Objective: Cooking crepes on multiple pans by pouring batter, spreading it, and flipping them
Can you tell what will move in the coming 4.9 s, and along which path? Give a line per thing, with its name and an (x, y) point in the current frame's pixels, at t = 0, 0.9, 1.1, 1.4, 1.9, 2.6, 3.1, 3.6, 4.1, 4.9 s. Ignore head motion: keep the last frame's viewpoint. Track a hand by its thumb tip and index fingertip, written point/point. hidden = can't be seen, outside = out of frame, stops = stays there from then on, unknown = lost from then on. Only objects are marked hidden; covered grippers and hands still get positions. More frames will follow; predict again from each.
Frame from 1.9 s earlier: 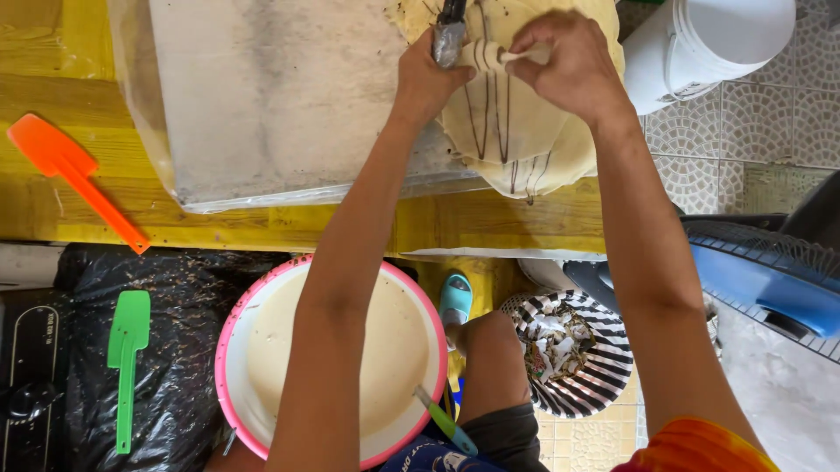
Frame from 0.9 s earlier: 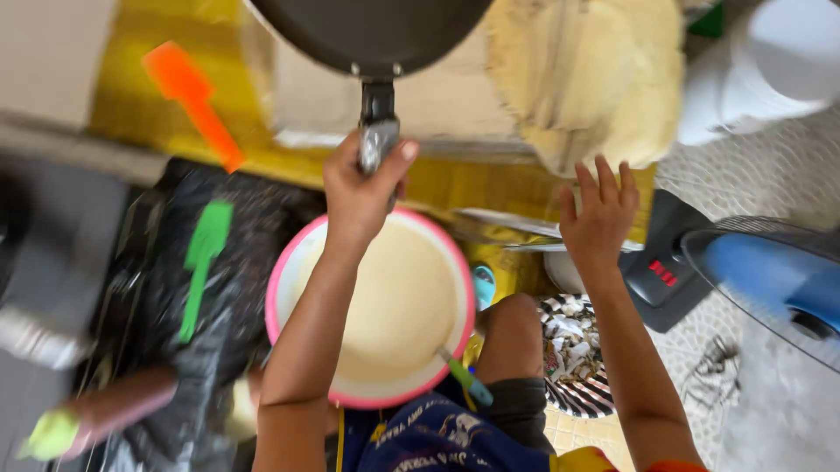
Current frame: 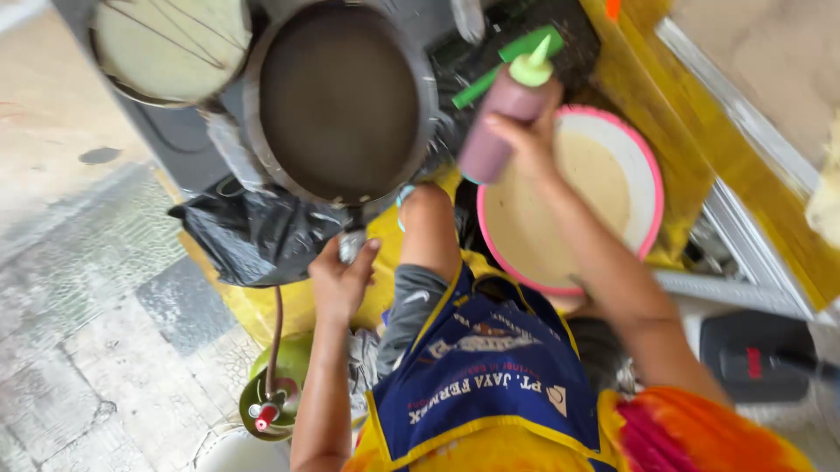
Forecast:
black crepe pan with wrapped handle: (340, 105) (616, 207) (563, 151) (239, 73) (510, 153) (561, 183) (591, 183) (564, 164) (630, 164) (642, 212)
squeeze bottle with green cap: (507, 115) (682, 312) (696, 200) (447, 116) (412, 107) stops
ladle with green handle: (601, 305) (601, 305) (601, 305) (601, 305) (601, 305) (686, 264) (656, 227) (687, 184) (658, 219) (692, 233)
left hand: (376, 241)/(365, 250) (548, 286)/(528, 290) (507, 256)/(496, 261) (349, 246)/(346, 248) (470, 270)/(459, 274) (492, 240)/(471, 223) (533, 229)/(516, 240) (515, 221)/(510, 243) (570, 222)/(558, 241) (566, 279)/(547, 279)
right hand: (483, 118)/(537, 78) (628, 305)/(671, 276) (669, 187)/(723, 157) (424, 144)/(457, 91) (539, 270)/(558, 251) (730, 292)/(733, 303) (699, 292)/(709, 264) (714, 256)/(730, 229) (692, 290)/(701, 263) (713, 313)/(737, 291)

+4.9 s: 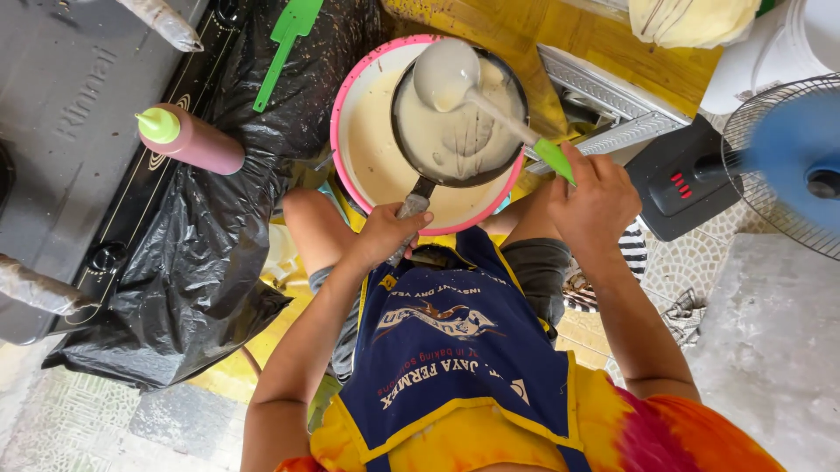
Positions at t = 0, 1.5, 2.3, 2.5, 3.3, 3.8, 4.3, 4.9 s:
black crepe pan with wrapped handle: (459, 118) (435, 126) (392, 120) (382, 123) outside hidden hidden outside
black crepe pan with wrapped handle: (33, 286) (33, 286) (33, 286) (33, 286) (240, 4) outside outside (65, 94)
squeeze bottle with green cap: (192, 140) (192, 140) (192, 140) (192, 140) (192, 140) (192, 140) (192, 140) (208, 131)
ladle with green handle: (499, 115) (495, 188) hidden hidden (511, 209) stops
crepe with chocolate stripes: outside outside outside outside (254, 2) outside outside outside
crepe with chocolate stripes: (459, 121) (435, 126) (391, 121) (381, 123) outside hidden hidden outside
left hand: (430, 216)/(419, 225) (350, 198)/(356, 202) (366, 196)/(353, 199) (309, 185)/(303, 190) (26, 247)/(60, 250) unknown
right hand: (564, 175)/(566, 146) (527, 207)/(526, 200) (263, 264)/(290, 270) (26, 279)/(62, 276) (423, 122)/(378, 117) (674, 60)/(708, 20) (705, 44)/outside (309, 177)/(314, 203)

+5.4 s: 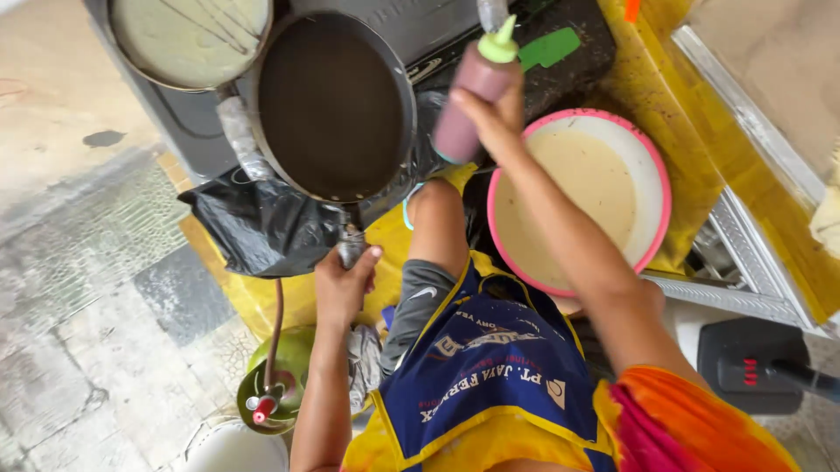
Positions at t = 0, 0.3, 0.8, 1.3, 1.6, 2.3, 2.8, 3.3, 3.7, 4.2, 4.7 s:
black crepe pan with wrapped handle: (333, 108) (548, 190) (612, 213) (295, 68) (348, 84) (568, 184) (580, 165) (559, 136) (572, 130) (614, 216) (639, 210)
squeeze bottle with green cap: (474, 97) (620, 254) (699, 293) (505, 102) (484, 99) (438, 94) stops
ladle with green handle: (609, 299) (609, 299) (609, 299) (623, 283) (631, 274) (652, 249) (667, 239) (667, 176) (659, 191) (662, 217) (692, 218)
left hand: (378, 249)/(371, 262) (495, 269)/(479, 283) (540, 282)/(525, 293) (382, 254)/(381, 268) (406, 271)/(402, 275) (512, 244)/(483, 250) (523, 213)/(498, 233) (515, 195)/(507, 220) (539, 229)/(535, 246) (566, 247)/(545, 261) (558, 272)/(542, 280)
right hand: (448, 98)/(484, 64) (581, 262)/(608, 213) (656, 279)/(694, 257) (481, 123)/(522, 68) (444, 148)/(467, 104) (687, 277)/(686, 278) (727, 304)/(728, 268) (714, 255)/(725, 223) (721, 272)/(721, 240) (695, 291)/(712, 263) (713, 305)/(743, 282)

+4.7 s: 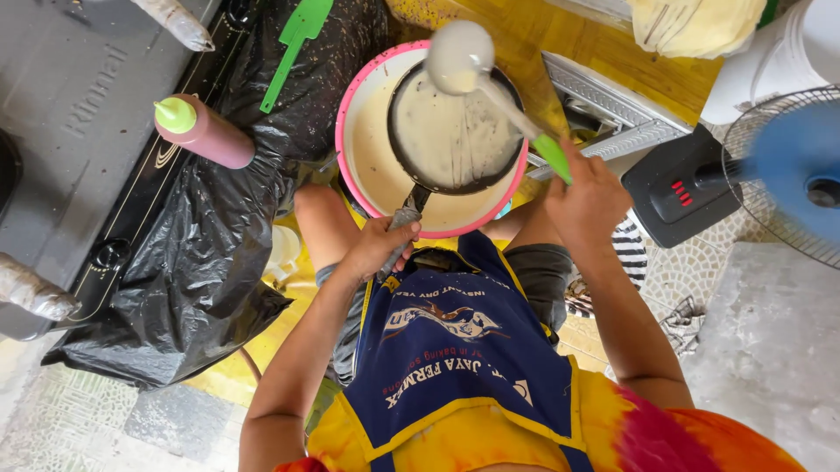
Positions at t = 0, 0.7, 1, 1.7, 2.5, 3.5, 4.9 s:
black crepe pan with wrapped handle: (455, 126) (408, 114) (425, 142) (431, 123) outside outside outside
black crepe pan with wrapped handle: (173, 20) (173, 20) (173, 20) (173, 20) outside outside outside
ladle with green handle: (505, 105) (520, 149) (503, 190) (484, 216) (506, 218) stops
left hand: (419, 224)/(415, 239) (363, 214)/(339, 221) (354, 219)/(353, 223) (382, 215)/(367, 217) outside/(197, 2) (263, 75)/(322, 79) (177, 302)/(191, 314)
right hand: (559, 175)/(565, 141) (562, 194)/(563, 174) (537, 211)/(540, 201) (468, 220)/(479, 198) outside (678, 81)/(716, 37) (200, 170)/(196, 91)

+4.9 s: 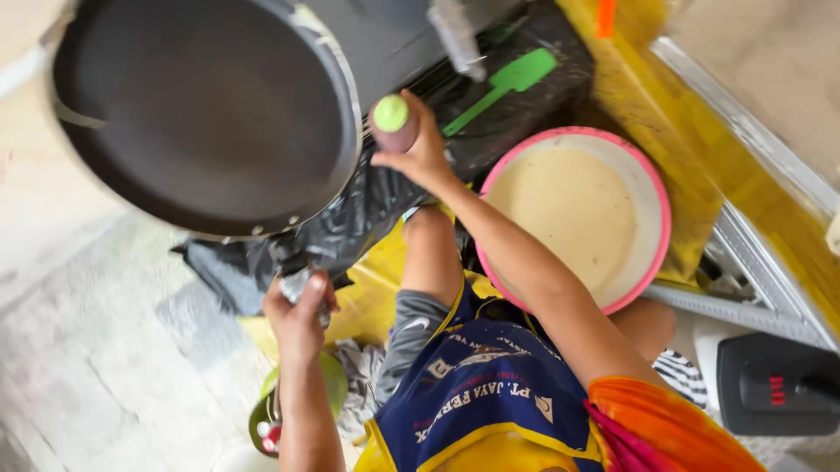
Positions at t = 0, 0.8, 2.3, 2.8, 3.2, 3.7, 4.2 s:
black crepe pan with wrapped handle: (203, 105) (600, 239) (545, 197) (568, 195) (591, 204) (557, 168) (611, 166)
squeeze bottle with green cap: (394, 126) (665, 327) (424, 124) stops
ladle with green handle: (601, 329) (601, 329) (603, 311) (699, 300) (665, 269) (690, 222) (674, 258)
left hand: (323, 276)/(323, 288) (531, 312)/(517, 318) (491, 287)/(467, 295) (495, 253)/(474, 241) (530, 250)/(509, 268) (497, 249)/(493, 266) (558, 241)/(550, 264)
right hand: (376, 160)/(412, 96) (627, 335)/(657, 294) (613, 322)/(611, 328) (738, 327)/(744, 338) (706, 320)/(718, 289) (716, 279)/(738, 248) (706, 323)/(725, 297)

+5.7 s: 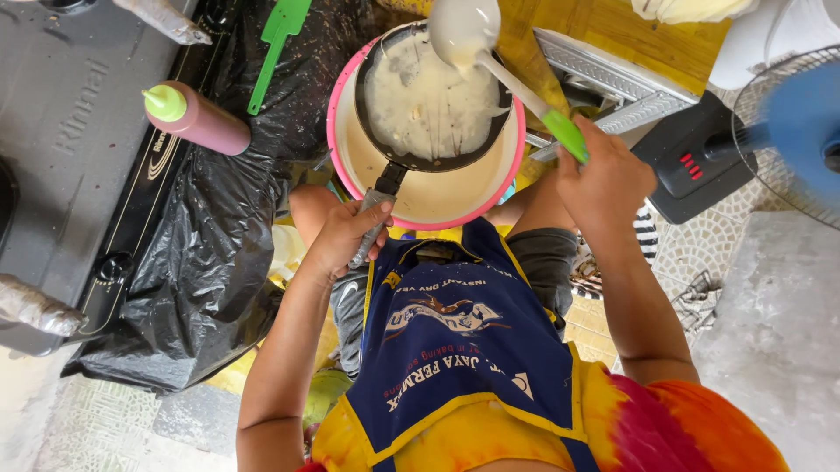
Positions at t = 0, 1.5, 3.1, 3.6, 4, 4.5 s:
black crepe pan with wrapped handle: (33, 304) (33, 304) outside outside outside outside
black crepe pan with wrapped handle: (433, 96) (382, 96) outside hidden hidden hidden
ladle with green handle: (512, 85) (486, 201) (512, 207) stops
crepe with chocolate stripes: outside outside (476, 6) outside outside outside
left hand: (390, 202)/(390, 221) (379, 201)/(365, 206) (24, 250)/(36, 260) unknown
right hand: (557, 150)/(577, 119) (492, 211)/(502, 194) (541, 145)/(511, 124) (678, 65)/(720, 9) (707, 47)/outside (699, 12)/outside

